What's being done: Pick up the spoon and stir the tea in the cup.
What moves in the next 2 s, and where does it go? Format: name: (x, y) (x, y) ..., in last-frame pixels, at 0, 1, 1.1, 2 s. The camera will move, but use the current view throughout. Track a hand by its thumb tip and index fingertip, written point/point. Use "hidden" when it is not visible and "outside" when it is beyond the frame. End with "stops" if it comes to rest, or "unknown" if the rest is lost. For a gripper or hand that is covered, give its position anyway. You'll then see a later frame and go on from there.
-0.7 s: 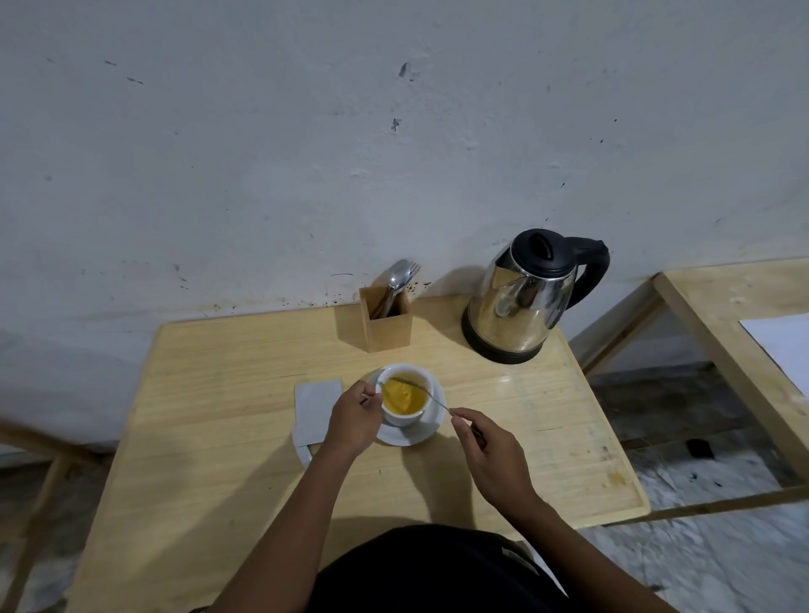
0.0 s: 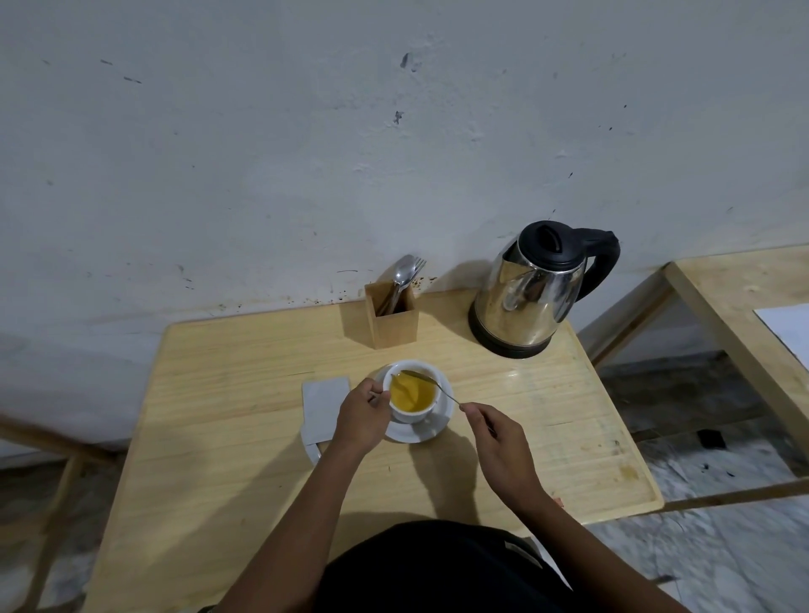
metal spoon: (441, 388) (476, 380) (472, 378) (469, 379)
right hand: (469, 408)/(456, 405) (490, 398)/(484, 397) (485, 400)/(478, 400) (475, 400)/(477, 401)

